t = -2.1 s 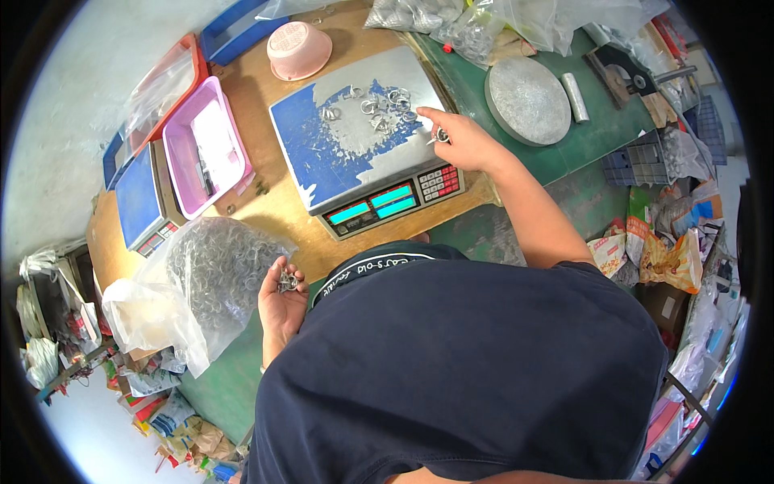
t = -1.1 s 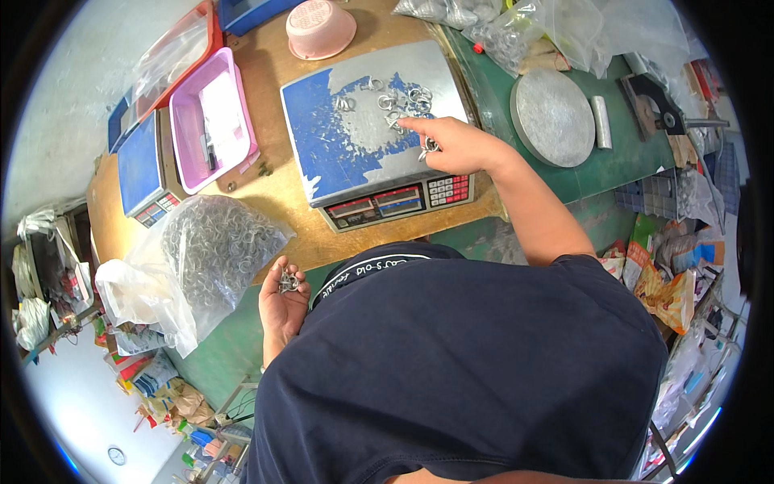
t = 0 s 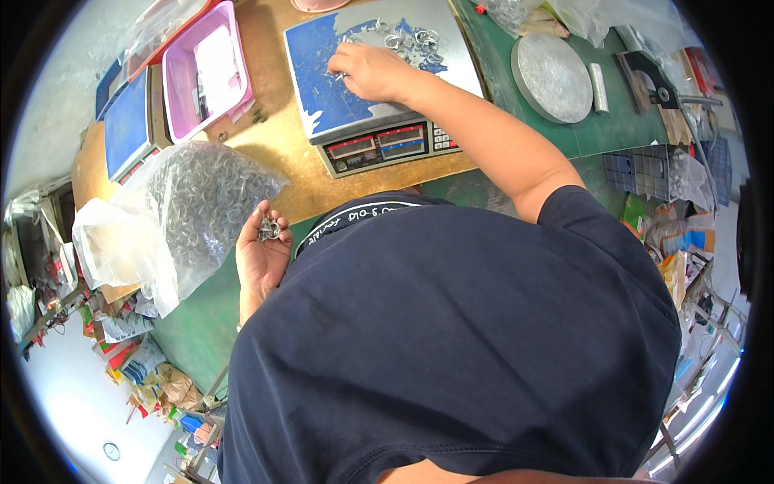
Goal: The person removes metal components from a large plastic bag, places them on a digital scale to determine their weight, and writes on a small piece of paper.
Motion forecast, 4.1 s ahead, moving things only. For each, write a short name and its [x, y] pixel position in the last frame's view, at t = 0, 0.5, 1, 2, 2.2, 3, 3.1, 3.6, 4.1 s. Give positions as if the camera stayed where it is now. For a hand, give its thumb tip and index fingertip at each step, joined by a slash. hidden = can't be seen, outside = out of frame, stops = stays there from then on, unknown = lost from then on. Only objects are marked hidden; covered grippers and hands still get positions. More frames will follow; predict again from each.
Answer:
large clear plastic bag of metal rings: [184, 215] [184, 215] [184, 215] [184, 215] [184, 215] [189, 215] [186, 213] [163, 228] [107, 171]
small handful of metal rings: [269, 229] [259, 232] [259, 220] [148, 279] [119, 247] hidden hidden hidden hidden
left hand: [256, 211]/[266, 204] [248, 215]/[257, 207] [252, 201]/[262, 193] [131, 263]/[132, 237] [107, 235]/[106, 220] [152, 245]/[144, 230] [138, 240]/[143, 235] [91, 260]/[98, 242] unknown
right hand: [348, 78]/[336, 72] [360, 66]/[348, 55] [436, 102]/[430, 93] [333, 177]/[324, 171] [264, 185]/[246, 171] [166, 224]/[156, 208] [159, 212]/[157, 202] [136, 182]/[146, 192] unknown

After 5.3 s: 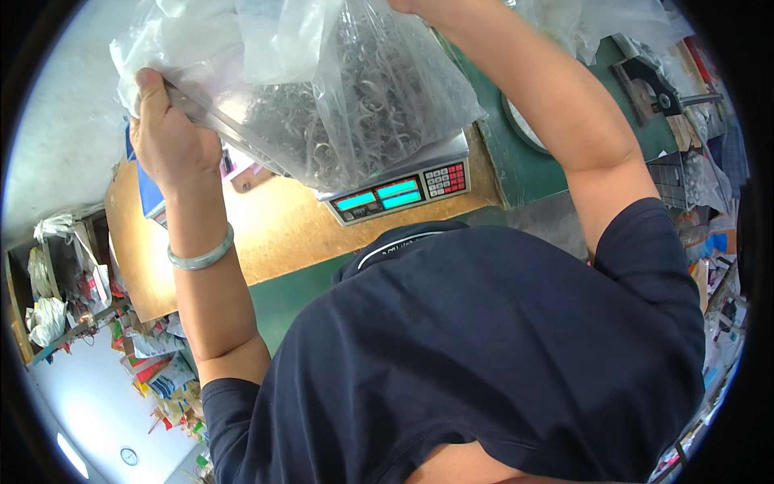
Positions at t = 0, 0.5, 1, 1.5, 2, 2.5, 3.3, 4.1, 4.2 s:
large clear plastic bag of metal rings: [321, 85] [324, 122] [325, 141] [328, 128] [328, 128] [328, 128] [328, 128] [318, 107] [314, 107]
left hand: [147, 70]/[163, 45] [167, 106]/[182, 85] [180, 148]/[186, 128] [209, 257]/[218, 242] [221, 266]/[229, 252] [225, 267]/[232, 254] [220, 240]/[217, 222] [169, 112]/[175, 90] [164, 112]/[170, 89]
right hand: outside outside/[329, 2] outside [526, 189]/[533, 170] [492, 234]/[492, 227] [490, 232]/[491, 225] [505, 116]/[520, 90] [374, 1]/outside outside

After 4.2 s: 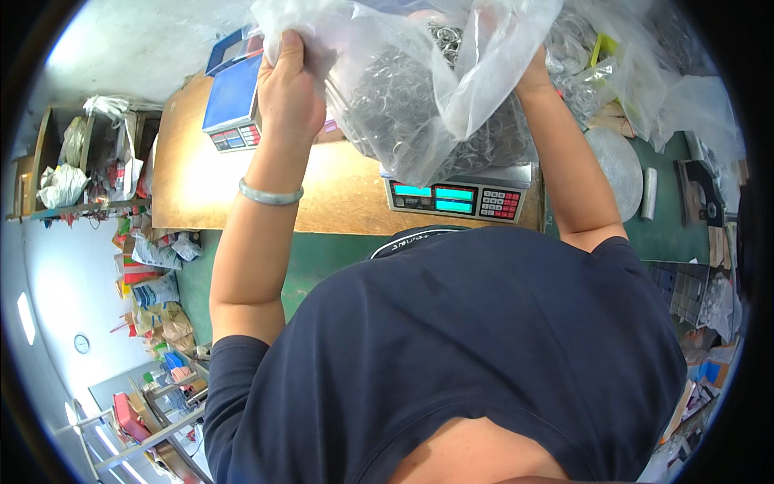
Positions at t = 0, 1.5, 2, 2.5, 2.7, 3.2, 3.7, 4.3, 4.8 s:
large clear plastic bag of metal rings: [417, 91] [250, 194] stops
pile of silver metal rings: hidden [449, 120] [449, 120] [424, 126] [423, 124] [426, 122] [431, 118] [445, 112] [404, 101]
left hand: [290, 32]/[303, 16] [177, 189]/[183, 178] [134, 242]/[122, 234] [371, 161]/[374, 152] [386, 147]/[394, 141] [410, 150]/[423, 144] [401, 160]/[419, 149] [395, 164]/[414, 139] [363, 187]/[372, 171]
right hand: [498, 19]/[489, 3] [241, 161]/[244, 161] [475, 129]/[494, 92] [435, 146]/[430, 103] [440, 132]/[437, 113] [441, 126]/[440, 111] [444, 121]/[445, 108] [454, 115]/[459, 103] [436, 70]/[419, 80]

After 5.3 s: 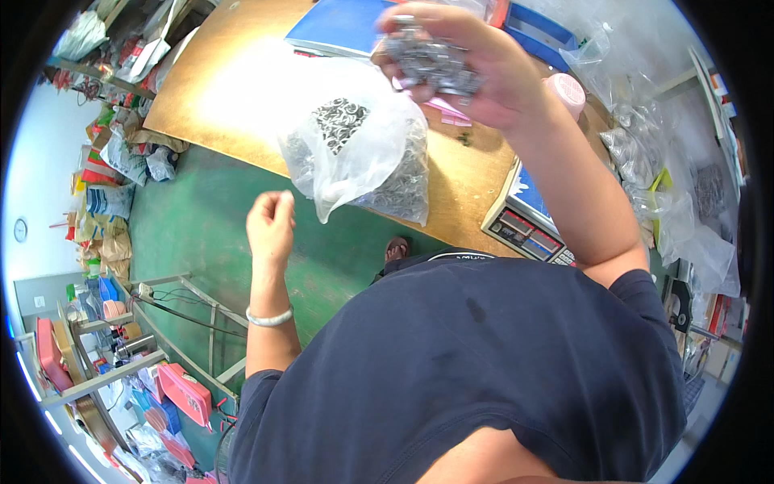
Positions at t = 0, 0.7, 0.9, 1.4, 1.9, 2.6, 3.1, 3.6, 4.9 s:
large clear plastic bag of metal rings: [357, 148] [328, 135] [352, 128] [358, 147] [352, 281] outside outside outside [202, 462]
red pencil: hidden hidden hidden hidden hidden [206, 426] [206, 426] [206, 426] [210, 408]
left hand: [289, 196]/[291, 200] [267, 189]/[262, 173] [321, 211]/[261, 159] [275, 117]/[286, 116] [264, 324]/[284, 321] outside outside outside outside
right hand: [427, 12]/[385, 28] [325, 67]/[303, 52] [444, 93]/[428, 39] [359, 71]/[351, 66] [290, 197]/[273, 197] outside outside outside [207, 407]/[205, 404]

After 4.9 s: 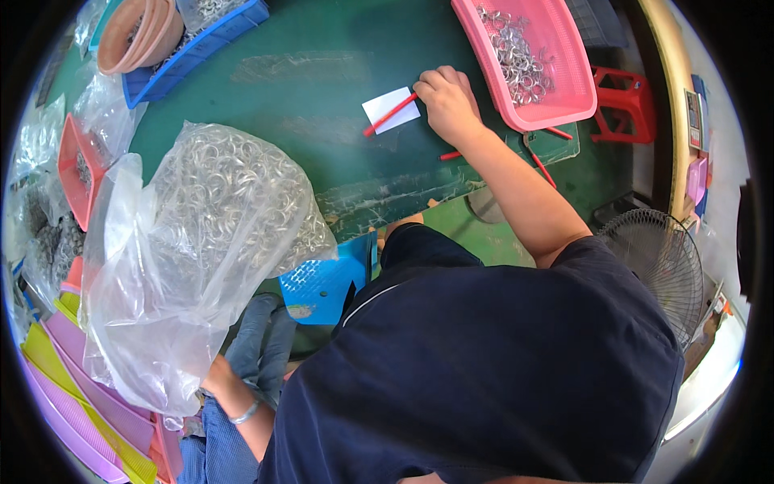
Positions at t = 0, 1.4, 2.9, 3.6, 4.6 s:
large clear plastic bag of metal rings: [206, 242] [181, 251] stops
small white paper slip: [391, 110] [213, 71] [284, 306] [327, 347] [380, 219]
red pencil: [406, 103] [224, 91] [428, 254] [450, 317] [506, 195]
left hand: [164, 342]/[160, 326] [298, 323]/[300, 315] [297, 319]/[304, 300] [288, 347]/[299, 339] [339, 242]/[341, 231]
right hand: [429, 98]/[420, 88] [236, 83]/[234, 79] [367, 316]/[368, 299] [388, 352]/[382, 337] [418, 248]/[412, 237]

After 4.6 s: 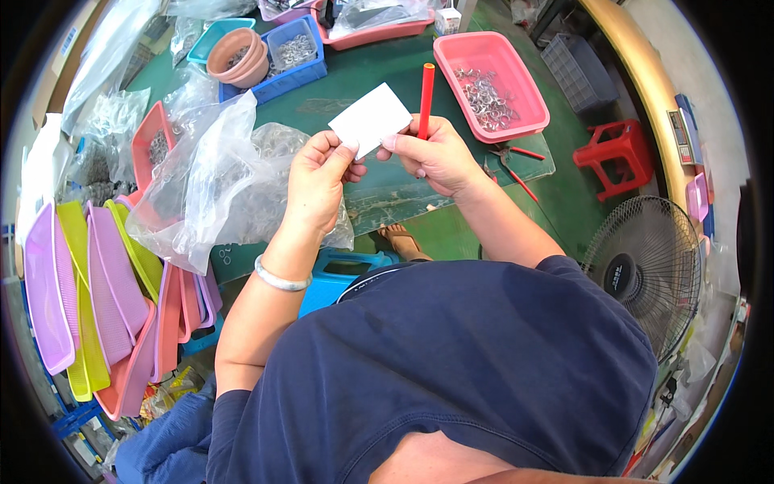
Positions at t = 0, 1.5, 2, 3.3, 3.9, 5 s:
small white paper slip: [370, 120] [397, 122] [392, 180] [382, 179] stops
red pencil: [426, 106] [447, 114] [444, 142] [415, 172] [418, 170] [431, 150]
left hand: [351, 143]/[353, 143] [380, 135]/[378, 129] [383, 189]/[370, 184] [375, 190]/[370, 187] stops
right hand: [389, 142]/[388, 141] [420, 138]/[414, 137] [429, 130]/[420, 154] [389, 174]/[398, 174] [394, 171]/[402, 173] [403, 145]/[403, 149]

